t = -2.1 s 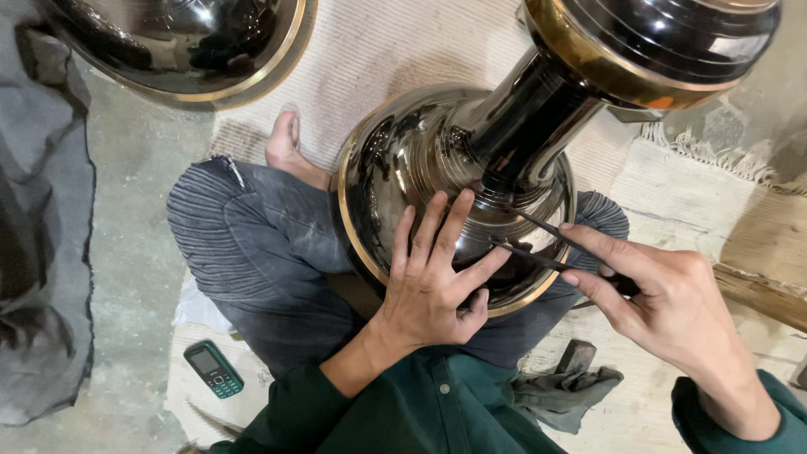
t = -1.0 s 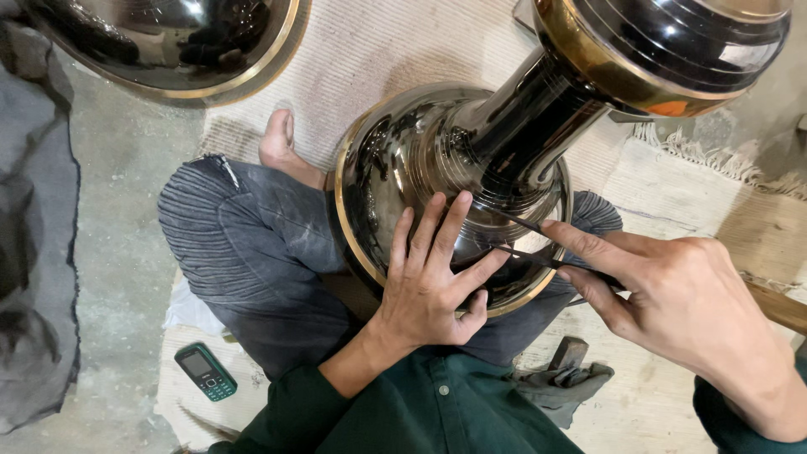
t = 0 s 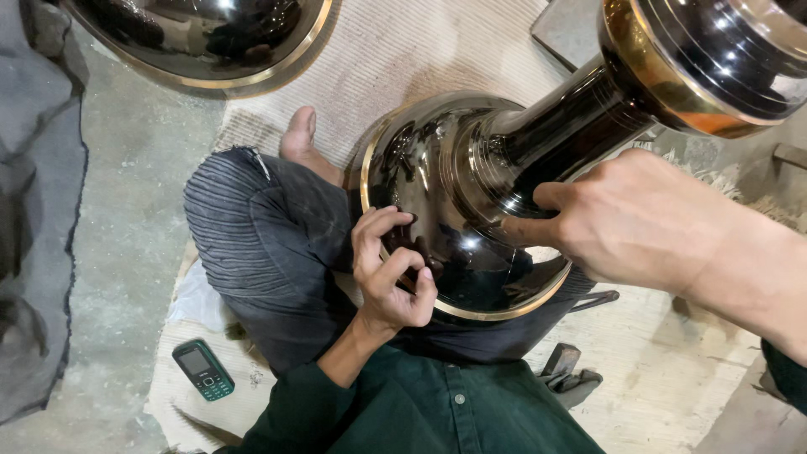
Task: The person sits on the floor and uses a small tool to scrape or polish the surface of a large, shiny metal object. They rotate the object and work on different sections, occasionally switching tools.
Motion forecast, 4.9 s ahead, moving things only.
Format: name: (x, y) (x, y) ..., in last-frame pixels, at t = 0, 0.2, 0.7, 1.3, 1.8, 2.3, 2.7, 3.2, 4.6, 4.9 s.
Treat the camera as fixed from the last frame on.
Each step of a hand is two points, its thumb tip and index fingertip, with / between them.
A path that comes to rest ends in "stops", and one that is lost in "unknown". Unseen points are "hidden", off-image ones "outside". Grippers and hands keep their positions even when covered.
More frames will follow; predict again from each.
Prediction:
dark metal divider compass: (536, 214) (532, 210) (529, 208) (528, 208) (540, 217) (584, 265) (597, 260) (574, 253) (564, 243) (568, 228)
left hand: (425, 270)/(416, 268) (425, 272)/(416, 269) (426, 271)/(415, 270) (427, 269)/(415, 267) (428, 224)/(423, 218) (613, 170)/(627, 79) (602, 171)/(570, 60) (525, 264)/(459, 177) (516, 265)/(451, 184) (509, 269)/(443, 189)
right hand: (558, 211)/(498, 214) (561, 221)/(493, 217) (547, 214)/(491, 213) (553, 213)/(496, 213) (570, 218)/(498, 217) (586, 295)/(574, 249) (591, 289)/(584, 233) (574, 287)/(569, 231) (609, 276)/(532, 223) (593, 259)/(527, 213)

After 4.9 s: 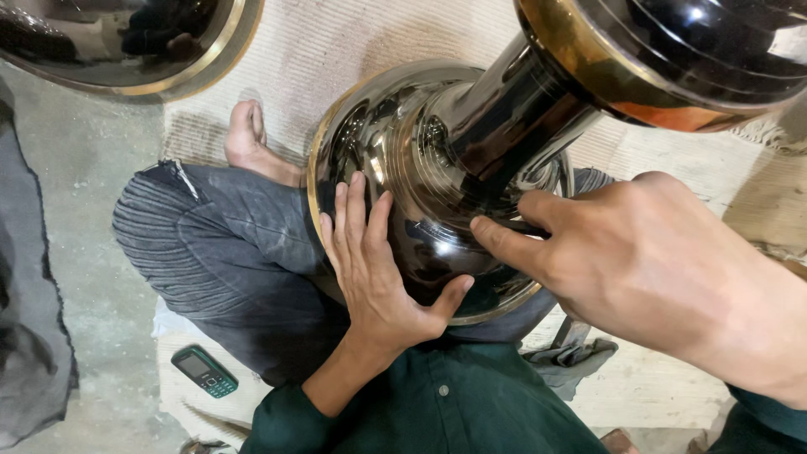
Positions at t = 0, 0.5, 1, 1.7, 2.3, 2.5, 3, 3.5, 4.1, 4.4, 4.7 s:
large black metal vase with gold bands: (492, 149) (490, 145) (475, 134) (477, 135) (489, 145) (487, 148) (497, 158) (496, 146) (483, 149) stops
dark metal divider compass: (527, 230) (493, 223) (459, 204) (455, 199) (477, 214) (479, 217) (493, 236) (551, 267) (544, 254) stops
left hand: (469, 273)/(380, 192) (467, 274)/(373, 192) (464, 275)/(368, 193) (464, 275)/(369, 194) (441, 277)/(370, 191) (416, 261)/(359, 170) (506, 160)/(510, 6) (627, 117)/outside (492, 264)/(413, 181) (487, 258)/(408, 184) (488, 256)/(405, 183)
right hand: (558, 266)/(479, 213) (526, 260)/(470, 221) (498, 236)/(449, 211) (505, 232)/(461, 223) (519, 248)/(457, 219) (525, 247)/(464, 219) (535, 275)/(474, 230) (565, 303)/(539, 242) (549, 291)/(539, 227) (545, 292)/(530, 227) (546, 292)/(532, 231)

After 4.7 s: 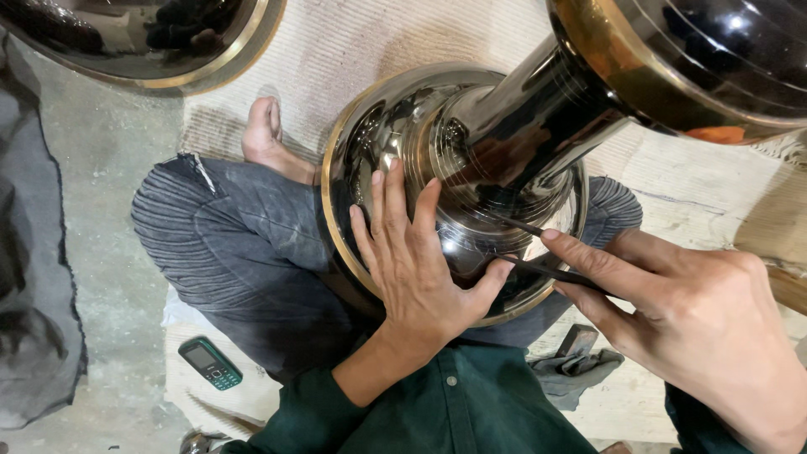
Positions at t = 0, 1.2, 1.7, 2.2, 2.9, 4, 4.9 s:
large black metal vase with gold bands: (509, 151) (515, 166) (526, 167) (524, 163) (525, 160) (538, 150) (517, 155)
dark metal divider compass: (557, 259) (540, 233) (523, 256) (516, 252) (512, 243) (607, 298) (588, 271)
left hand: (506, 259)/(429, 181) (467, 303)/(371, 213) (467, 300)/(368, 212) (470, 298)/(368, 216) (467, 298)/(364, 214) (651, 128)/(685, 14) (519, 271)/(459, 187)
right hand: (563, 298)/(552, 236) (567, 272)/(496, 234) (563, 245)/(491, 227) (561, 245)/(492, 220) (573, 231)/(512, 212) (602, 332)/(601, 275) (580, 306)/(582, 246)

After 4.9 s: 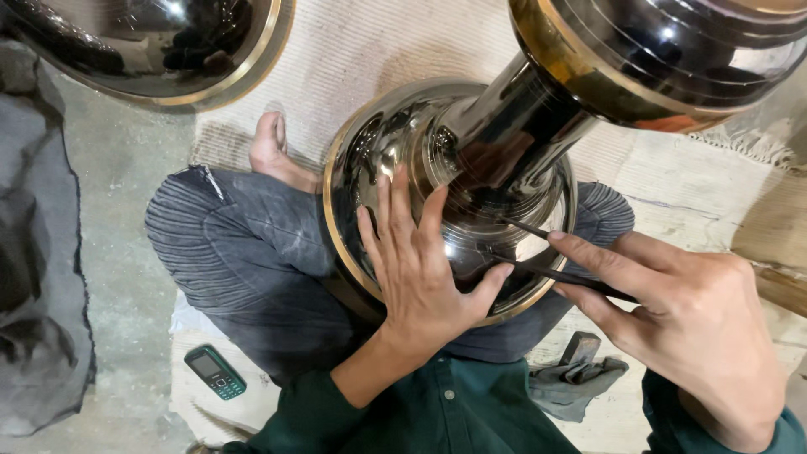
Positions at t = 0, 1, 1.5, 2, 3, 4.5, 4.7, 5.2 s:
large black metal vase with gold bands: (494, 154) (501, 154) (502, 156) (499, 157) (497, 157) (506, 160) (525, 169) (511, 152)
dark metal divider compass: (565, 261) (555, 255) (554, 256) (532, 226) hidden (529, 231) (618, 273) (586, 282)
left hand: (504, 266)/(439, 184) (502, 257)/(435, 182) (503, 258)/(435, 182) (493, 271)/(418, 192) (494, 278)/(415, 198) (410, 266)/(344, 185) (391, 247)/(348, 163) (683, 128)/(641, 31)
right hand: (559, 295)/(559, 238) (557, 288)/(552, 229) (562, 293)/(547, 235) (563, 267)/(491, 216) (518, 243)/(541, 240) (561, 265)/(499, 242) (606, 295)/(609, 240) (571, 266)/(573, 273)

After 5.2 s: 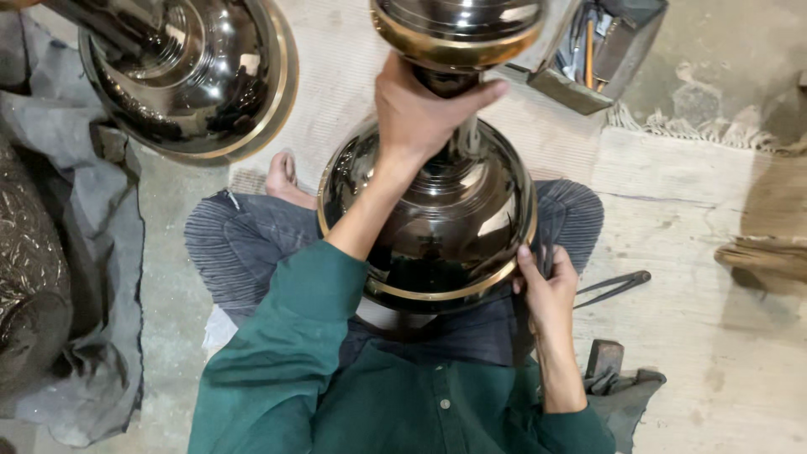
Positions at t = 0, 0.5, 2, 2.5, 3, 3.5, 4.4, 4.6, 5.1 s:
large black metal vase with gold bands: (439, 154) (442, 155) (439, 150) (443, 151) (414, 148) stops
dark metal divider compass: (542, 262) (456, 339) (446, 335) (417, 341) (486, 258) (453, 165) (421, 135) stops
left hand: (498, 88)/(455, 42) (475, 97)/(477, 53) (481, 86)/(470, 26) (487, 91)/(473, 34) (451, 275)/(457, 246) (427, 198)/(434, 182) (413, 184)/(415, 163) stops
right hand: (524, 249)/(530, 257) (424, 337)/(444, 329) (411, 345)/(437, 343) (403, 368)/(402, 335) (467, 302)/(480, 245) (466, 206)/(464, 183) (443, 180)/(445, 161) stops

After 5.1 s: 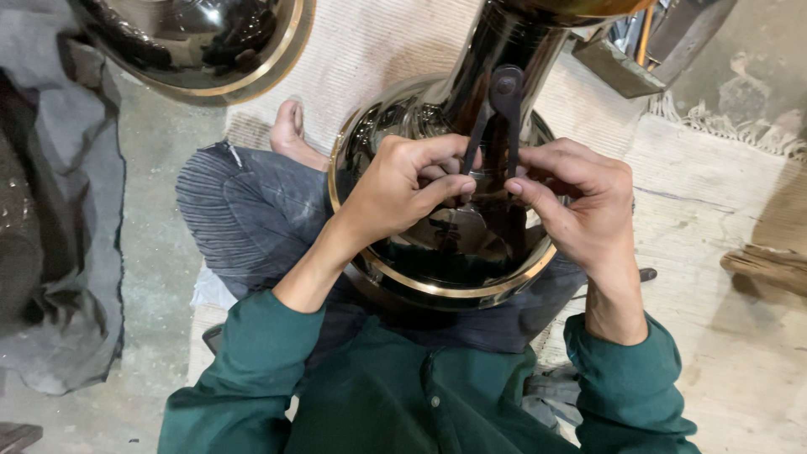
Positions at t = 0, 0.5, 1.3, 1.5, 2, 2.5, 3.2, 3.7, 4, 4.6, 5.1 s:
large black metal vase with gold bands: (479, 132) (479, 132) (479, 132) (479, 132) (479, 132) (479, 132) (482, 136) (483, 122) (501, 132) (501, 132) (487, 130)
dark metal divider compass: (497, 121) (499, 119) (519, 140) (519, 141) (518, 147) (516, 150) (432, 112) (501, 119) (525, 125) (443, 90) (395, 110)
left hand: (471, 181)/(480, 158) (473, 179)/(484, 156) (479, 187)/(496, 158) (478, 187)/(495, 158) (476, 193)/(493, 164) (478, 195)/(495, 166) (432, 171)/(435, 156) (479, 176)/(485, 165) (496, 178)/(509, 159) (446, 154)/(453, 137) (407, 173)/(408, 162)
right hand: (513, 181)/(518, 154) (512, 180)/(519, 154) (512, 193)/(519, 168) (510, 192)/(518, 166) (510, 194)/(515, 166) (511, 194)/(517, 164) (467, 108)/(512, 5) (508, 95)/(528, 42) (550, 169)/(550, 140) (558, 121)/(588, 45) (471, 93)/(501, 31)

